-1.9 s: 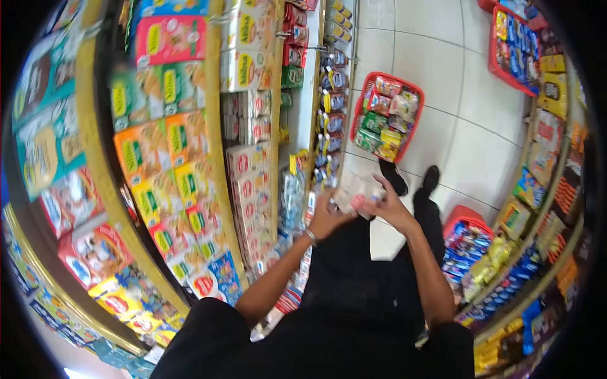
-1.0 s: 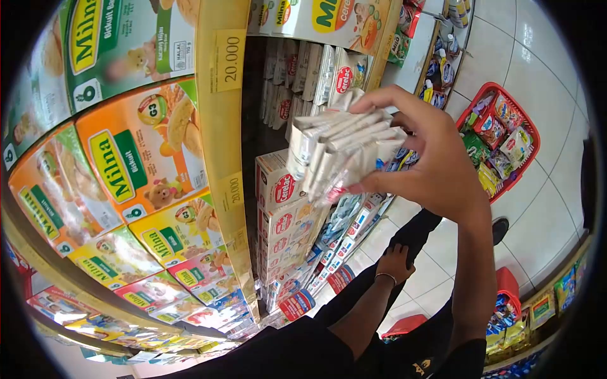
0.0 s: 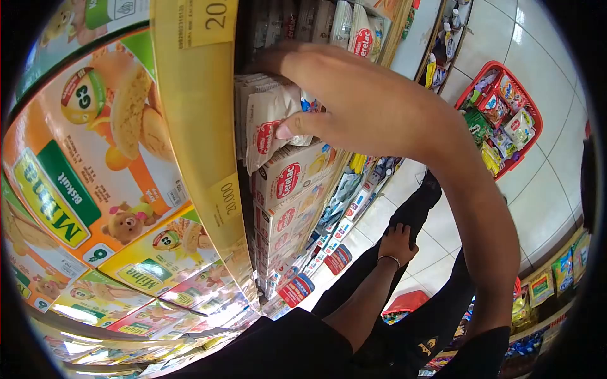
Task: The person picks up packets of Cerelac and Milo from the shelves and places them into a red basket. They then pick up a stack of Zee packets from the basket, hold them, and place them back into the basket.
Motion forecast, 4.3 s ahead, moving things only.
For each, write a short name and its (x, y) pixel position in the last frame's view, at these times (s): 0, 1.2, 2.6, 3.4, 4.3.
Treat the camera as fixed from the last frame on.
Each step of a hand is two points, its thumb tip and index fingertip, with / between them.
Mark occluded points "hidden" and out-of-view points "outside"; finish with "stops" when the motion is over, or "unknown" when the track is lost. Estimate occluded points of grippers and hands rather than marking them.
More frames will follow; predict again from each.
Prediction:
stack of beige Cerelac sachets with green picture: (521, 127) (521, 127) (457, 102) (365, 98) (325, 63)
right hand: (298, 106)/(287, 78) (519, 148)/(526, 149) (472, 143)/(499, 65) (419, 112)/(413, 15) (346, 64)/(363, 3)

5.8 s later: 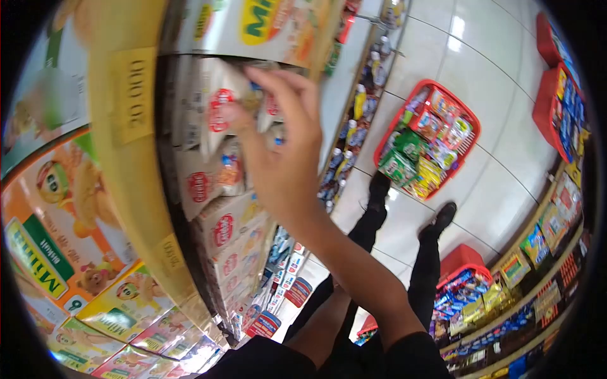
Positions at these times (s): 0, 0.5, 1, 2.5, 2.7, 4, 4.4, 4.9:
thick stack of green Milo sachets: (398, 168) (398, 168) (398, 168) (406, 177) (406, 178) (443, 253) (445, 266) (469, 255)
left hand: (367, 267)/(354, 251) (368, 269)/(354, 252) (367, 267)/(355, 254) (404, 176)/(394, 167) (407, 159)/(393, 142) (433, 259)/(414, 227) (443, 264)/(436, 240) (456, 257)/(452, 242)
right hand: (232, 108)/(257, 74) (233, 114)/(262, 74) (246, 119)/(274, 80) (445, 182)/(449, 170) (438, 170)/(440, 153) (437, 266)/(465, 214) (459, 258)/(441, 240) (468, 259)/(452, 243)

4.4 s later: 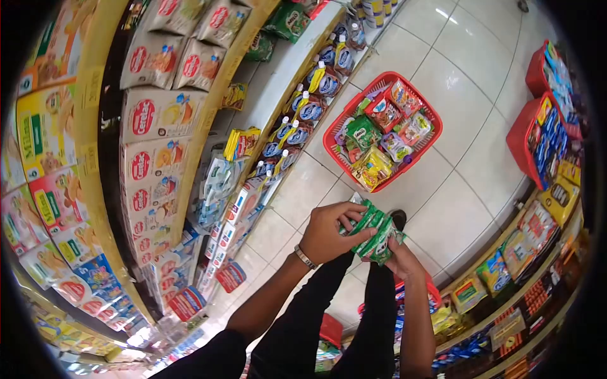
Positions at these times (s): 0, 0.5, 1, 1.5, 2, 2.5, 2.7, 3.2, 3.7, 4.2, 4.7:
thick stack of green Milo sachets: (371, 230) (441, 227) (412, 198) (372, 183) (377, 166) (387, 117) (395, 111) (384, 109) (279, 45) (274, 55) (284, 49)
left hand: (371, 235)/(364, 204) (395, 245)/(391, 227) (387, 240)/(377, 209) (362, 227)/(357, 203) (359, 204)/(352, 175) (384, 136)/(370, 102) (392, 130)/(378, 90) (389, 125)/(349, 79) (293, 53)/(246, 45) (288, 62)/(245, 54) (291, 55)/(269, 47)
right hand: (394, 237)/(377, 221) (410, 254)/(394, 238) (399, 229)/(403, 222) (368, 217)/(387, 203) (367, 204)/(377, 178) (391, 134)/(401, 121) (396, 117)/(402, 105) (389, 123)/(401, 92) (386, 127)/(405, 94) (384, 135)/(397, 101) (382, 136)/(392, 102)

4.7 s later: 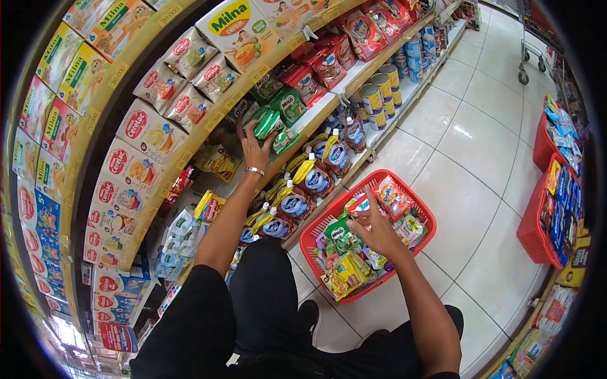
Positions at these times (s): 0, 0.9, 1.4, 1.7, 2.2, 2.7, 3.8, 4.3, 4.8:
stack of green Milo sachets: (342, 235) (342, 235) (342, 235) (342, 235) (342, 235) (349, 233) (342, 213) (357, 217) (360, 213)
left hand: (276, 133)/(259, 122) (289, 149)/(270, 121) (284, 141)/(267, 116) (285, 145)/(271, 120) (285, 148)/(269, 123) (348, 253)/(342, 218) (336, 205)/(341, 195) (351, 206)/(351, 199) (377, 213)/(387, 208)
right hand: (349, 224)/(369, 189) (345, 231)/(361, 193) (343, 232)/(358, 198) (344, 232)/(359, 198) (358, 232)/(366, 200) (373, 243)/(375, 220) (345, 217)/(351, 210) (358, 203)/(374, 177) (335, 150)/(332, 133)

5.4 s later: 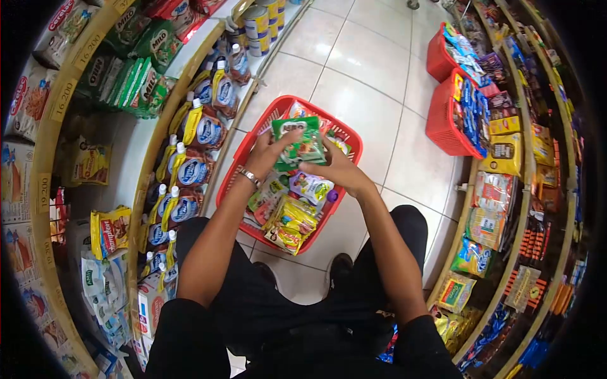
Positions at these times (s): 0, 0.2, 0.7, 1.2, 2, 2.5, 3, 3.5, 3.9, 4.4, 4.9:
stack of green Milo sachets: (298, 143) (296, 138) (311, 130) (303, 147) (318, 147) (316, 145) (325, 139) (311, 145) (323, 148) (327, 141) (320, 141)
left hand: (296, 133)/(295, 131) (296, 136)/(293, 127) (314, 153)/(301, 124) (299, 155)/(303, 134) (305, 142)/(304, 127) (310, 148)/(302, 132) (303, 144)/(302, 135) (297, 141)/(300, 131) (301, 141)/(306, 136) stops
right hand: (303, 160)/(312, 130) (303, 165)/(302, 130) (306, 153)/(332, 120) (320, 155)/(330, 113) (328, 151)/(323, 126) (326, 151)/(334, 118) (342, 129)/(326, 125) (333, 142)/(327, 125) (324, 153)/(324, 133) (320, 144)/(321, 133) (326, 139)/(326, 123)

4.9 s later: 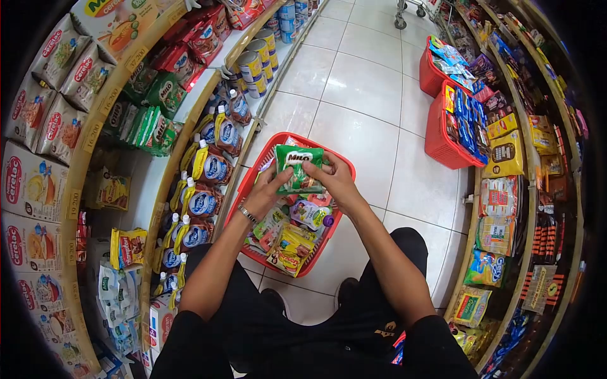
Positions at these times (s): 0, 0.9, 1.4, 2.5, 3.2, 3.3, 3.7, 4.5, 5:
stack of green Milo sachets: (300, 169) (286, 177) (281, 172) (289, 163) (290, 165) (291, 165) (275, 144) (178, 83) (180, 80)
left hand: (289, 171)/(295, 166) (252, 158)/(295, 157) (249, 152)/(291, 157) (290, 187)/(269, 153) (289, 189)/(282, 155) (293, 192)/(288, 157) (275, 180)/(243, 143) (284, 188)/(264, 154) (290, 190)/(277, 158)
right hand: (304, 167)/(310, 153) (308, 169)/(307, 157) (302, 176)/(303, 159) (289, 172)/(295, 160) (291, 173)/(301, 155) (296, 168)/(301, 158) (270, 153)/(294, 127) (168, 102)/(191, 70) (170, 100)/(192, 66)

